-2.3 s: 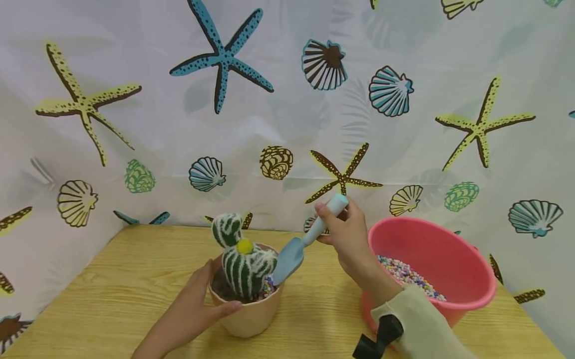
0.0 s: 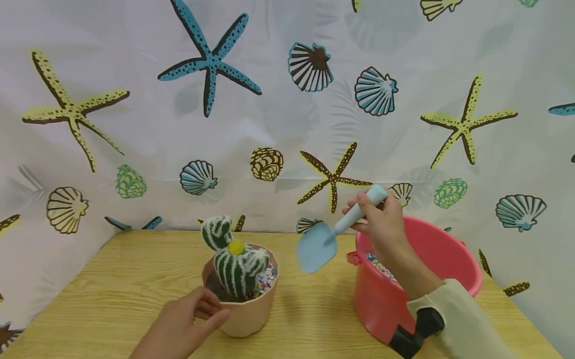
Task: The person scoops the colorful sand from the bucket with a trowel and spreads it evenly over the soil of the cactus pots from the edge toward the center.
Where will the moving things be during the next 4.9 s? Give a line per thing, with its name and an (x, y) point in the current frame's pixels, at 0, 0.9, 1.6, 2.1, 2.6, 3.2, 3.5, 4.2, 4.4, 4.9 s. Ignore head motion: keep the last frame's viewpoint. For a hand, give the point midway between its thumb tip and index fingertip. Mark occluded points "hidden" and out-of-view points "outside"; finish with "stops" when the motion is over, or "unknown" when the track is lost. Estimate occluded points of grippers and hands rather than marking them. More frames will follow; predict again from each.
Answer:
light blue plastic trowel: (332, 235) (368, 230) (400, 226) (416, 233) (424, 242) (427, 250) (427, 255) (426, 259) (428, 255) (429, 253)
left hand: (219, 294) (252, 301) (268, 299) (286, 294) (309, 284) (327, 259) (332, 253) (351, 248) (353, 246) (355, 245)
right hand: (337, 192) (379, 188) (417, 188) (429, 193) (426, 202) (417, 207) (410, 213) (405, 219) stops

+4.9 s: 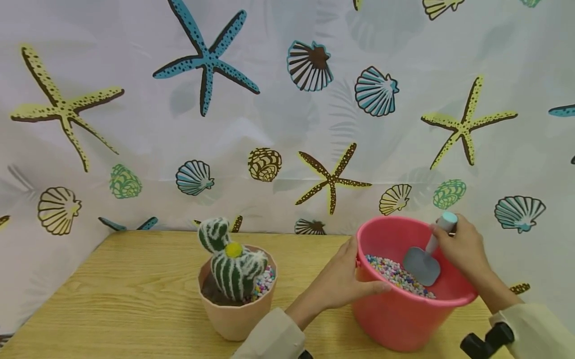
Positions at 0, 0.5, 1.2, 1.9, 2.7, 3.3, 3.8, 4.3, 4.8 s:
light blue plastic trowel: (429, 255) (398, 242) (416, 258) (427, 250) (413, 257) (410, 259) (413, 247) (417, 242) (415, 241)
right hand: (406, 221) (387, 206) (393, 215) (405, 211) (407, 216) (407, 220) (411, 213) (417, 207) (412, 206)

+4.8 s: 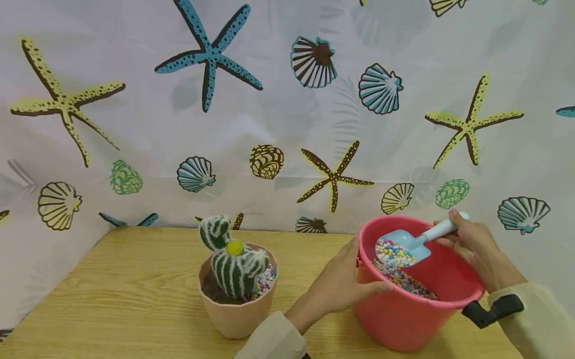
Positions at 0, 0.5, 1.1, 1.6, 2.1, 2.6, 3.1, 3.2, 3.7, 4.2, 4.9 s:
light blue plastic trowel: (418, 241) (416, 239) (404, 232) (388, 230) (374, 227) (363, 227) (352, 227) (350, 227) (341, 229) (329, 233) (321, 235)
left hand: (356, 247) (344, 247) (324, 251) (306, 259) (293, 272) (275, 288) (252, 290) (247, 288) (222, 279) (209, 268) (212, 260)
right hand: (415, 206) (414, 202) (405, 195) (390, 194) (376, 190) (368, 189) (359, 189) (357, 189) (350, 190) (341, 193) (336, 195)

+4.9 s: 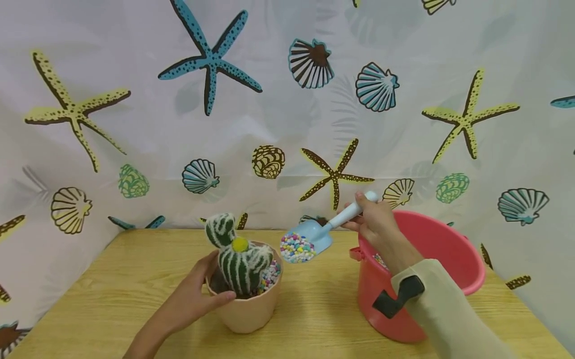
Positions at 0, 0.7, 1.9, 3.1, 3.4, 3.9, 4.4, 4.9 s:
light blue plastic trowel: (323, 231) (319, 231) (313, 232) (306, 239) (302, 241) (298, 239) (299, 233) (293, 234)
left hand: (218, 258) (221, 262) (220, 264) (219, 269) (221, 268) stops
right hand: (336, 192) (332, 193) (325, 194) (311, 200) (307, 200) (301, 196) (294, 184) (286, 191)

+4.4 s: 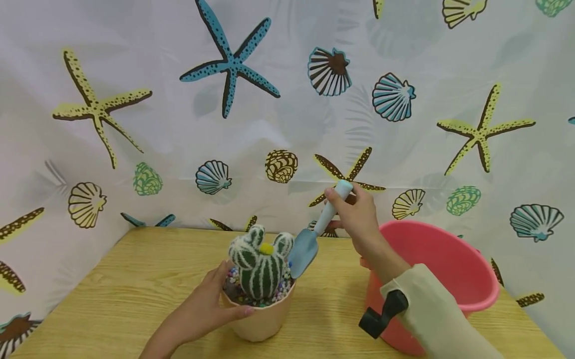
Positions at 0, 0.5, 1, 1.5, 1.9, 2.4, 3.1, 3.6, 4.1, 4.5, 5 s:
light blue plastic trowel: (313, 237) (306, 238) (311, 238) (321, 235) (342, 232) (370, 221) (403, 210) (431, 217) (442, 234) (446, 241) (447, 247)
left hand: (232, 271) (236, 270) (237, 269) (234, 269) (229, 274) (238, 289) (271, 303) (290, 293) (316, 285) (329, 270) (342, 257)
right hand: (309, 189) (301, 195) (304, 195) (319, 188) (340, 182) (371, 175) (409, 166) (439, 171) (440, 186) (441, 195) (432, 201)

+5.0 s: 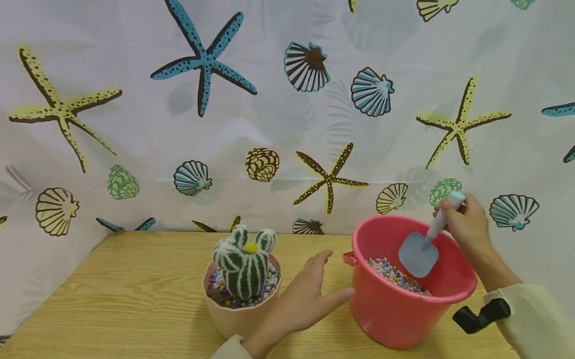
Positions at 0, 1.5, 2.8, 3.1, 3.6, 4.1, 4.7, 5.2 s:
light blue plastic trowel: (428, 241) (425, 255) (395, 250) (402, 243) (394, 249) (404, 261) (411, 256) (420, 248)
left hand: (323, 256) (351, 247) stops
right hand: (413, 196) (406, 220) (385, 207) (390, 203) (388, 210) (388, 213) (396, 213) (404, 206)

